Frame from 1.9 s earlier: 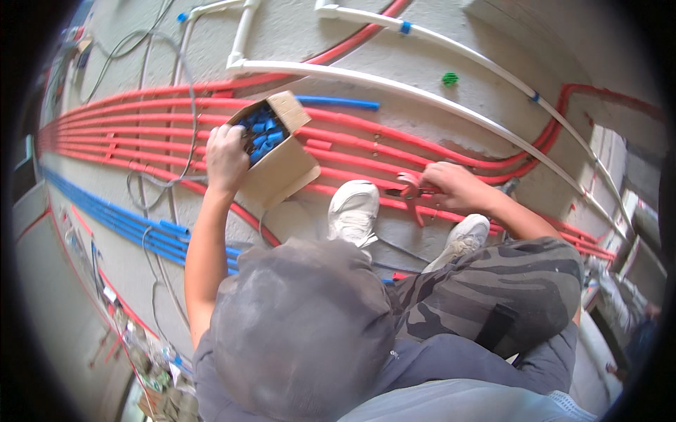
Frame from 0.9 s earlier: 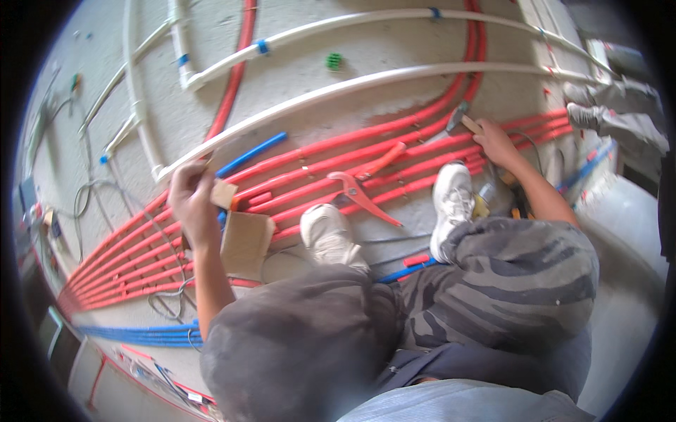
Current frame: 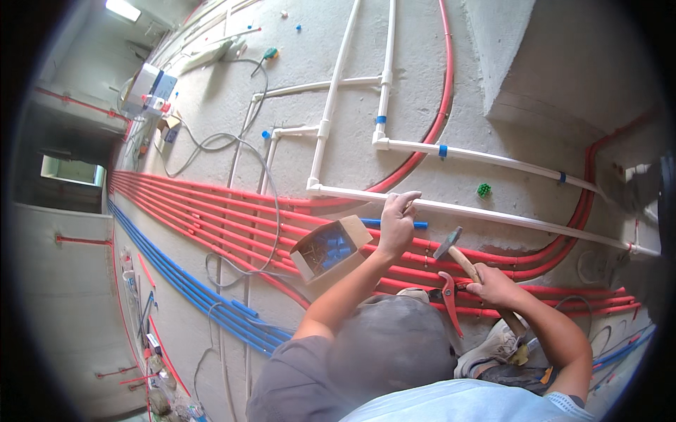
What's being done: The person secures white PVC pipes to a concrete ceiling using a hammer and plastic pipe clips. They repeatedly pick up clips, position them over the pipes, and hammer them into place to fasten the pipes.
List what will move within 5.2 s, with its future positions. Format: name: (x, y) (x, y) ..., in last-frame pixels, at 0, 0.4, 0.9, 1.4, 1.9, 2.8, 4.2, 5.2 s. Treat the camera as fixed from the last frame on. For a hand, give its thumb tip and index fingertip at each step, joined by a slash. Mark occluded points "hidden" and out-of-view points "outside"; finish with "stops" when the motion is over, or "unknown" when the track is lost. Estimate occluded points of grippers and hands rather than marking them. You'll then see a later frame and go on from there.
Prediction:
wooden-handled hammer: (467, 266) (466, 268) (455, 266) (459, 265) (456, 256) (481, 224) (464, 154) (461, 176)
small metal nail: (413, 200) (414, 217) (416, 225) (404, 218) (415, 187) (436, 150) (437, 152) hidden
left hand: (411, 210)/(419, 195) (414, 225)/(418, 212) (415, 230)/(416, 223) (405, 223)/(405, 216) (412, 196)/(410, 191) (433, 160)/(436, 146) (433, 154)/(436, 146) (397, 174)/(401, 163)
right hand: (468, 289)/(475, 279) (467, 289)/(477, 277) (461, 286)/(470, 277) (457, 286)/(467, 279) (454, 280)/(457, 274) (473, 257)/(475, 246) (469, 189)/(474, 172) (471, 196)/(476, 193)

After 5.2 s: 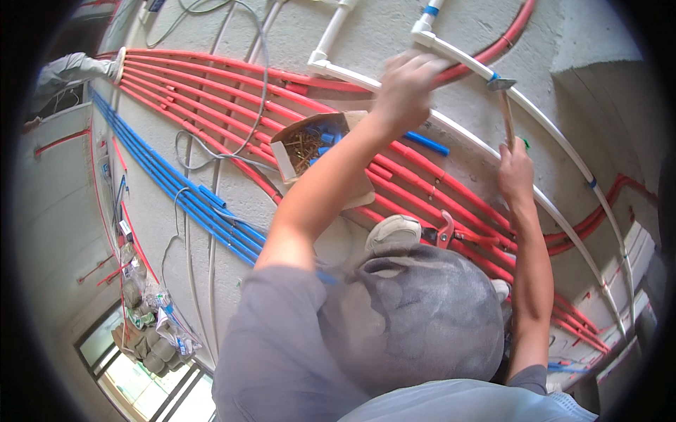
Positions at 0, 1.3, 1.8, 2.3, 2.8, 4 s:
wooden-handled hammer: (508, 118) (460, 134) (460, 133) (460, 132) (444, 115) (446, 121)
small metal nail: hidden hidden hidden (296, 175) outside (422, 12)
left hand: (433, 80)/(442, 69) (282, 159)/(289, 146) (306, 171)/(303, 165) (299, 179)/(292, 178) outside (419, 9)/(423, 4)
right hand: (503, 141)/(508, 140) (456, 161)/(460, 157) (455, 158)/(457, 152) (452, 158)/(455, 153) (436, 139)/(437, 139) (435, 144)/(438, 143)

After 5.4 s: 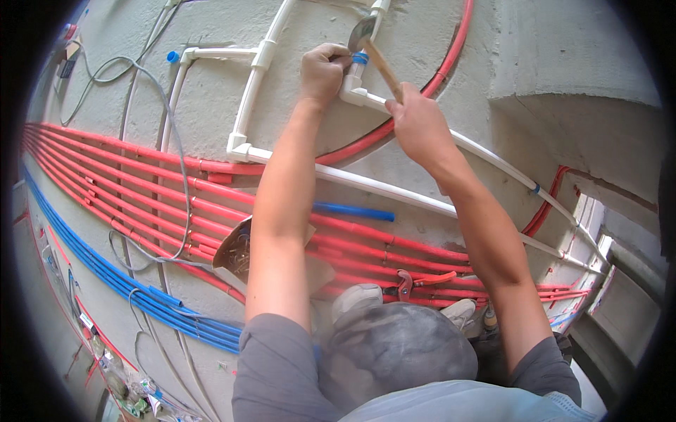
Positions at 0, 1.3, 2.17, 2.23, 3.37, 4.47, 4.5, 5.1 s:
wooden-handled hammer: (381, 66) (399, 52) (389, 65) (386, 58) (378, 69) (420, 290) (413, 291) (351, 291)
left hand: (347, 55)/(348, 47) (366, 65)/(327, 38) (367, 66)/(330, 49) (366, 67)/(331, 50) (362, 69)/(331, 55) (397, 325)/(393, 317) (401, 353)/(397, 345) (277, 378)/(275, 385)
right hand: (391, 100)/(402, 100) (404, 96)/(413, 81) (402, 90)/(411, 85) (402, 92)/(411, 87) (392, 92)/(404, 88) (432, 298)/(435, 284) (424, 301)/(427, 287) (365, 313)/(360, 292)

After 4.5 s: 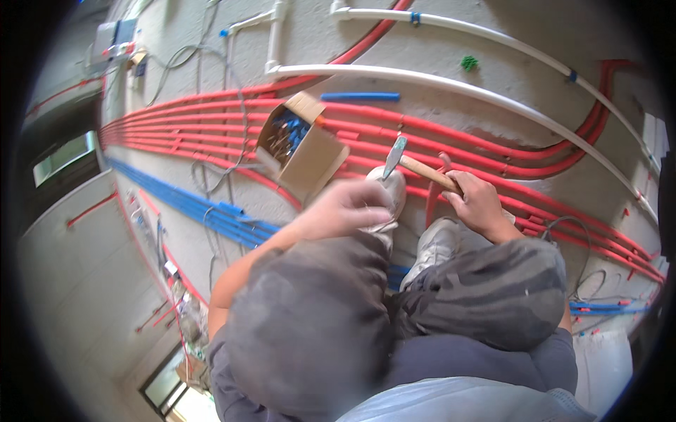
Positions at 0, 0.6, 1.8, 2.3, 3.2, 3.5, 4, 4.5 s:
wooden-handled hammer: (423, 171) (375, 180) (446, 200) stops
red pipe cutter: (435, 193) (435, 193) (457, 137) (430, 191) (338, 156) (342, 160) (338, 162) (336, 163)
cardboard box of nails and clips: (299, 146) (299, 146) (266, 140) (252, 136) stops
left hand: (386, 219)/(386, 213) (273, 243)/(274, 256) (295, 106)/(297, 101) (341, 143)/(351, 139) (320, 140)/(318, 130) (325, 144)/(325, 132) (322, 144)/(324, 138) (327, 140)/(327, 138)
right hand: (448, 195)/(450, 178) (394, 215)/(389, 191) (437, 157)/(458, 146) (444, 214)/(448, 198) (324, 184)/(337, 149) (326, 183)/(342, 153) (323, 181)/(333, 165) (324, 176)/(332, 181)

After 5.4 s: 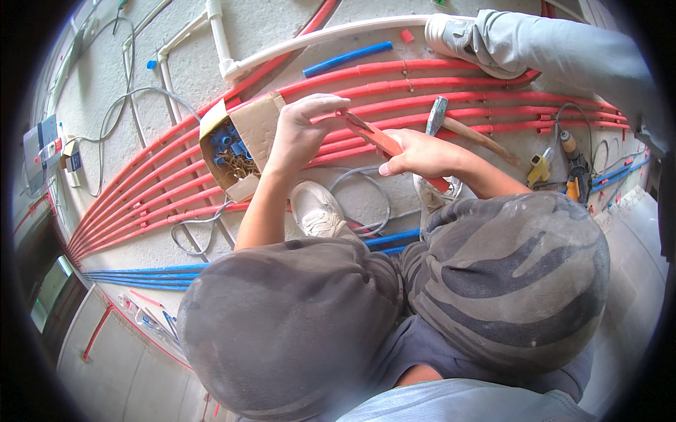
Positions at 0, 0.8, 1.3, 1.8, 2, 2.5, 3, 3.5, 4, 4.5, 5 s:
red pipe cutter: (375, 136) (415, 143) (433, 119) (426, 119) (421, 119) (415, 133) (503, 106) stops
short red pipe piece: (340, 111) (353, 42) hidden hidden hidden hidden hidden hidden hidden hidden hidden
short red pipe piece: (407, 36) (407, 36) (404, 53) (401, 76) (391, 79) (337, 28) (428, 98) (418, 105) (365, 72) (353, 28) (355, 32)
left hand: (341, 122)/(347, 103) (364, 54)/(369, 43) (397, 48)/(399, 43) (395, 88)/(409, 71) (390, 91)/(407, 74) (327, 30)/(335, 24) (418, 94)/(416, 91) (404, 106)/(396, 116) (356, 75)/(349, 67) (353, 31)/(350, 26) (351, 36)/(348, 33)
right hand: (382, 172)/(382, 159) (408, 167)/(418, 169) (431, 152)/(427, 141) (432, 159)/(418, 129) (427, 158)/(412, 120) (416, 170)/(421, 155) (432, 119)/(428, 94) (414, 117)/(419, 112) (375, 67)/(366, 70) (359, 29)/(357, 24) (362, 36)/(357, 25)

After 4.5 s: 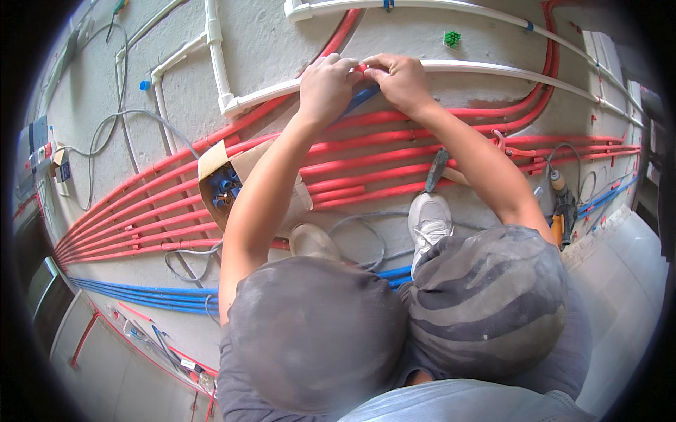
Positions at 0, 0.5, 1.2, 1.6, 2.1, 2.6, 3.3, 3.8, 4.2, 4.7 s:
short red pipe piece: hidden hidden hidden (338, 137) (363, 156) (369, 173) (409, 192) (317, 170) (228, 99) (235, 78)
left hand: (361, 73)/(357, 65) (358, 77)/(354, 73) (328, 91)/(323, 91) (329, 128)/(334, 132) (357, 159)/(364, 162) (381, 183)/(379, 179) (401, 188)/(394, 197) (314, 169)/(300, 172) (224, 107)/(225, 103) (233, 76)/(232, 77)
right hand: (367, 71)/(365, 64) (368, 77)/(364, 64) (349, 106)/(348, 77) (349, 149)/(347, 133) (372, 162)/(363, 170) (367, 181)/(365, 179) (412, 196)/(424, 192) (331, 168)/(320, 161) (236, 97)/(228, 92) (236, 79)/(231, 79)

